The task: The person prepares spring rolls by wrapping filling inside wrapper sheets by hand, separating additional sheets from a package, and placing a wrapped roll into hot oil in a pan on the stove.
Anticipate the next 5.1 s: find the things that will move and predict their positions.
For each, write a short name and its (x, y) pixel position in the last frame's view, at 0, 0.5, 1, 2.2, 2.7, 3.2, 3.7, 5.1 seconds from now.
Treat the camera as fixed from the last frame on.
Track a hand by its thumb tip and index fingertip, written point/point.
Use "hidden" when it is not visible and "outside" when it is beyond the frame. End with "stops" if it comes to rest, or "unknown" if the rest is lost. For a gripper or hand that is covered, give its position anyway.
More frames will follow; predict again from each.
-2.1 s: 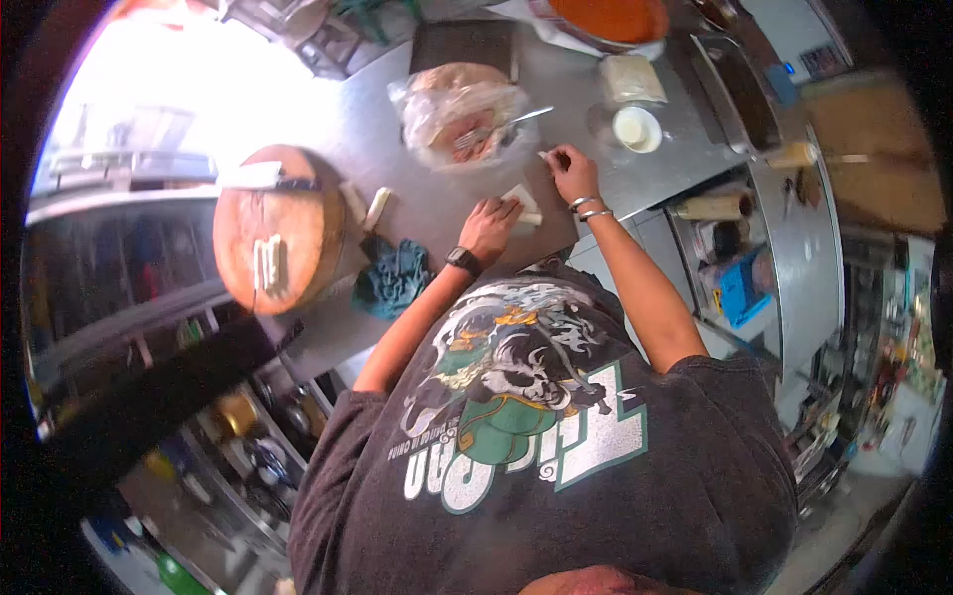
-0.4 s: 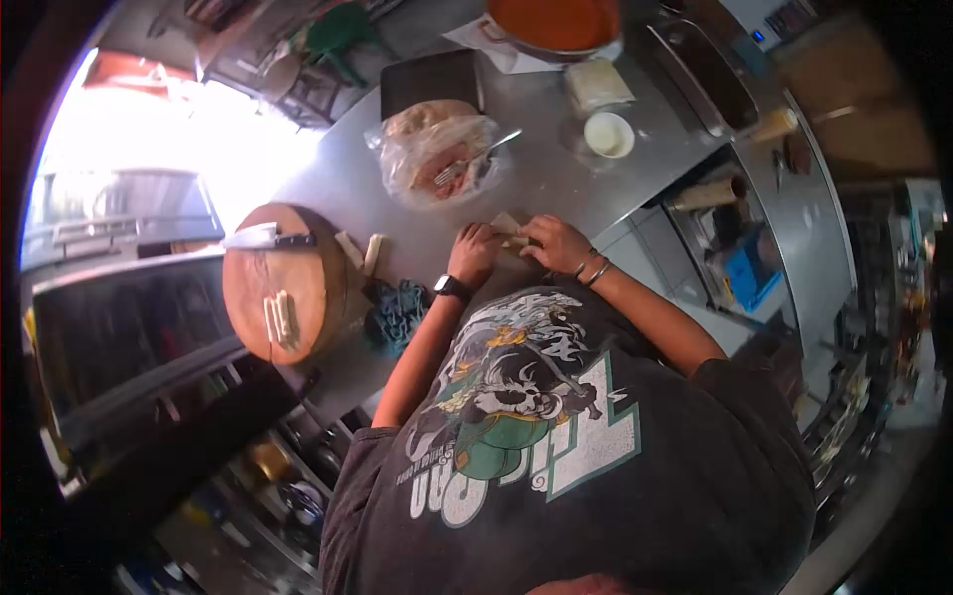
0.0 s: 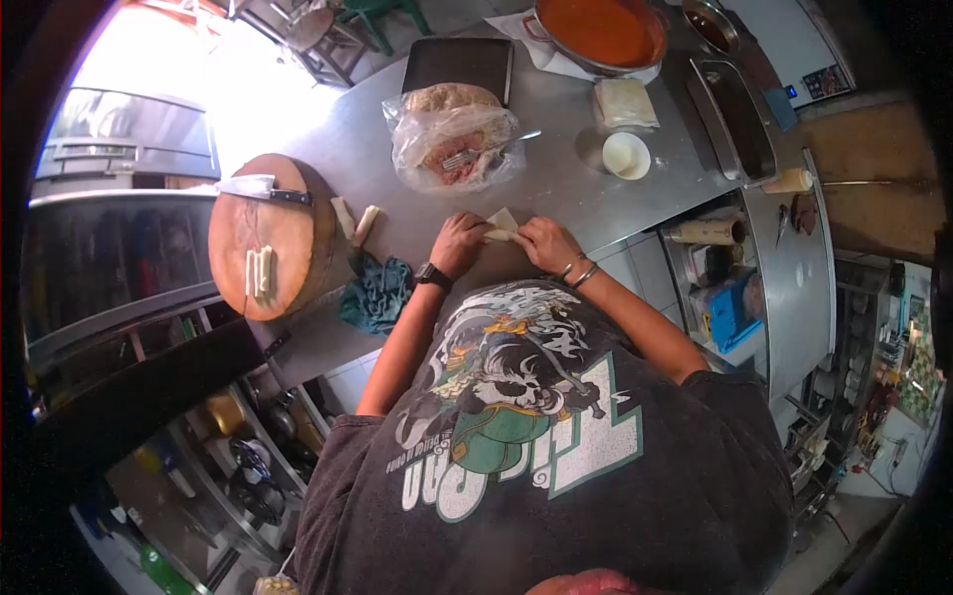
right hand: (523, 243)/(522, 236) (607, 174)/(625, 166) (609, 178)/(632, 153) (511, 246)/(505, 226) (516, 247)/(512, 227) (514, 248)/(517, 233) (512, 240)/(516, 226) (505, 242)/(499, 229)

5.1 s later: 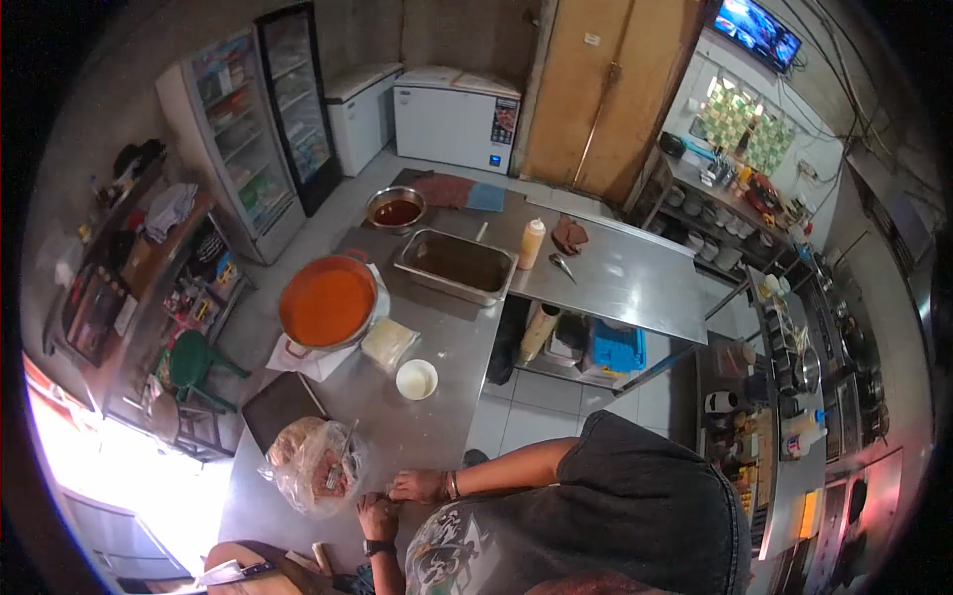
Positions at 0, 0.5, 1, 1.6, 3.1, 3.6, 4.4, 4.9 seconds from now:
spring roll: (386, 495) (390, 497) (388, 493) (381, 479) (369, 520) (393, 495) (407, 475) (381, 516)
brown cloth: (569, 235) (569, 235) (569, 235) (569, 235) (569, 235) (569, 235) (563, 230) (594, 235)
left hand: (390, 504)/(390, 502) (391, 504)/(389, 497) (386, 499)/(383, 493) (385, 492)/(380, 479) (368, 527)/(363, 510) (385, 499)/(386, 488) (417, 474)/(401, 468) (365, 516)/(362, 504)
right hand: (405, 502)/(394, 498) (399, 496)/(394, 493) (398, 488)/(390, 483) (394, 476)/(382, 472) (482, 313)/(482, 307) (579, 252)/(580, 248) (560, 234)/(562, 231) (591, 222)/(591, 218)

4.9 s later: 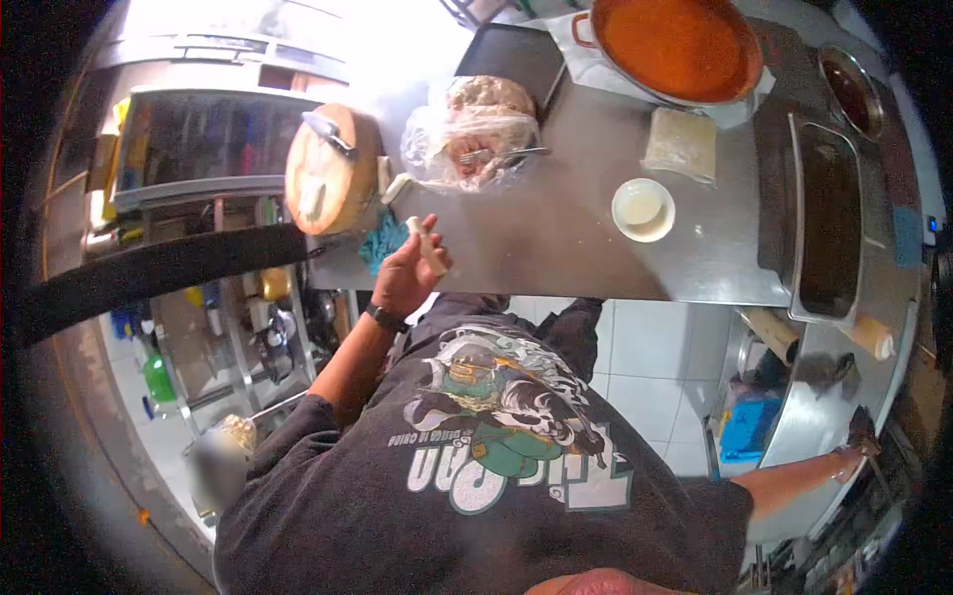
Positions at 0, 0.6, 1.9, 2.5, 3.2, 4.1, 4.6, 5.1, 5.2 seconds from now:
spring roll: (427, 247) (328, 219) (302, 203) (295, 199) (309, 179) (309, 190) stops
brown cloth: (864, 431) (720, 262) hidden (720, 255) stops
left hand: (413, 233)/(435, 219) (313, 220)/(324, 213) (270, 229)/(279, 214) (284, 207)/(271, 203) (312, 182)/(299, 168) (483, 353)/(480, 354) (505, 268)/(507, 250) (514, 246)/(515, 238) (513, 244)/(515, 237)
right hand: (878, 427)/(883, 425) (764, 309)/(777, 308) (291, 188)/(295, 168) (291, 180)/(299, 157) (386, 276)/(383, 261) (550, 433)/(550, 436) (525, 462)/(523, 465) (514, 329)/(520, 325) (510, 304)/(515, 299)

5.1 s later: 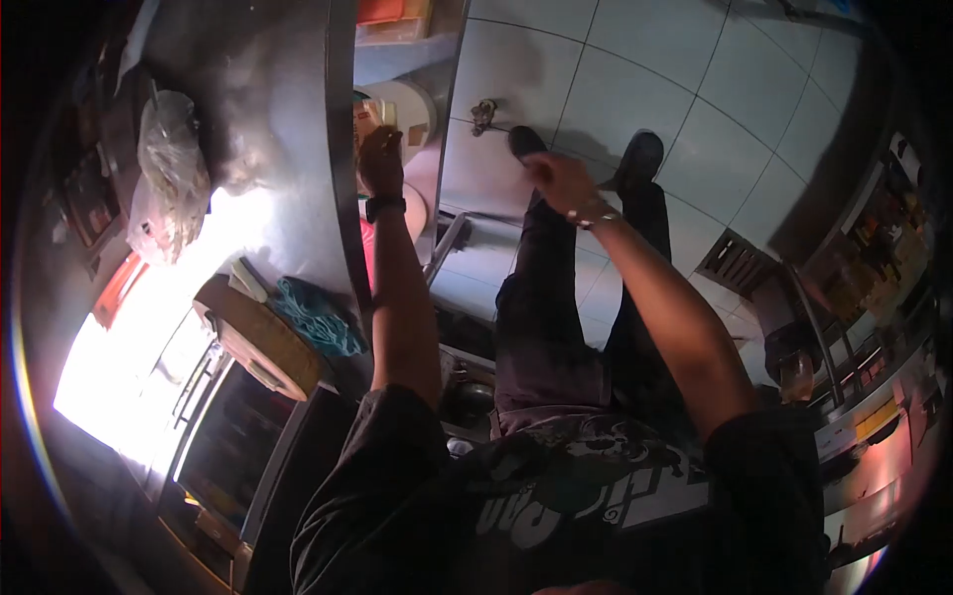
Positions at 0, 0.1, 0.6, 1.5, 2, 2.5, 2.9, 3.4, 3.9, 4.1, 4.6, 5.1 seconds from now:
printed plastic wrapper package: (372, 122) (373, 123) (371, 124) (372, 139) (411, 180) (801, 580) hidden (583, 500) (469, 421) (616, 240) (735, 31) (656, 20)
left hand: (397, 135)/(389, 131) (393, 137)/(388, 132) (389, 144)/(388, 138) (382, 160)/(381, 153) (450, 217)/(435, 167) unknown
right hand: (529, 175)/(530, 164) (477, 167)/(477, 157) (394, 134)/(400, 130) (378, 170)/(377, 155) (452, 222)/(450, 176) (773, 464)/(789, 424) unknown

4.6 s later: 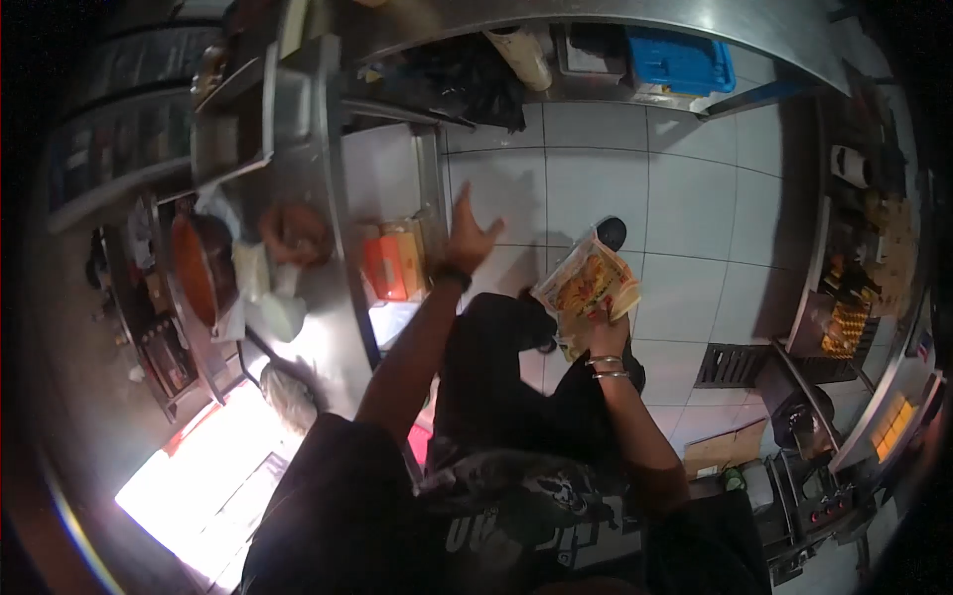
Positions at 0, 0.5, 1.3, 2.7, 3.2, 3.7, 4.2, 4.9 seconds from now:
printed plastic wrapper package: (588, 289) (567, 259) (565, 259) (566, 260) (563, 262) (595, 300) (818, 391) hidden
left hand: (504, 221)/(469, 183) (484, 80)/(460, 54) (443, 33)/(408, 22) (490, 60)/(460, 46) (574, 286)/(573, 261) (601, 337)/(617, 324) (810, 400)/(822, 396) unknown
right hand: (600, 300)/(603, 294) (578, 275)/(577, 274) (574, 271)/(579, 272) (575, 273)/(578, 274) (579, 274)/(583, 273) (587, 359)/(634, 309) (766, 471)/(836, 419) unknown

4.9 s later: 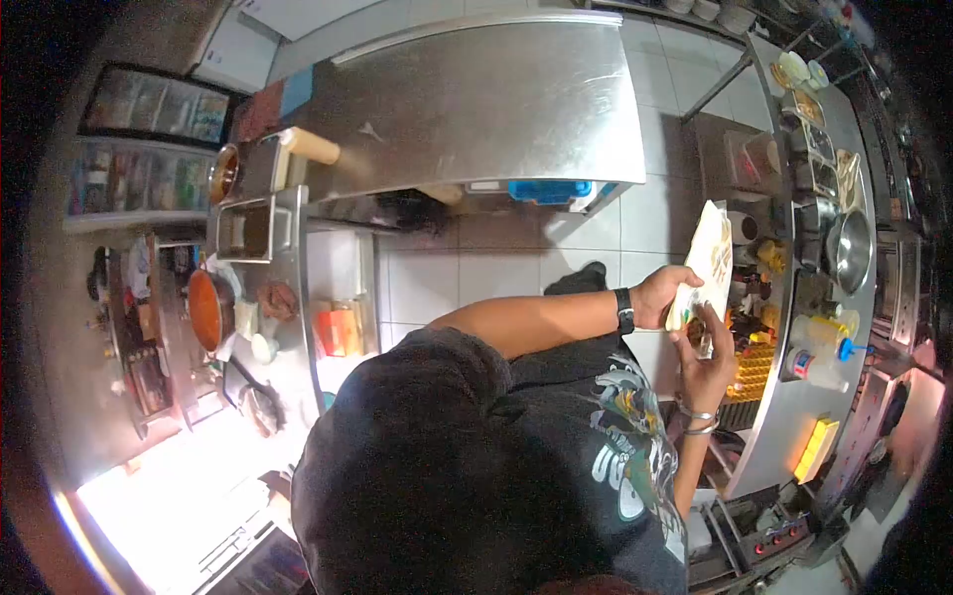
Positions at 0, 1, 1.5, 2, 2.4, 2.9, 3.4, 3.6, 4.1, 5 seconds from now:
printed plastic wrapper package: (704, 271) (785, 98) outside outside outside outside outside outside outside outside
left hand: (699, 281)/(723, 287) (772, 87)/(790, 98) outside outside outside outside outside outside outside outside
right hand: (680, 332)/(706, 308) (795, 108)/(795, 88) outside outside outside outside outside outside outside unknown

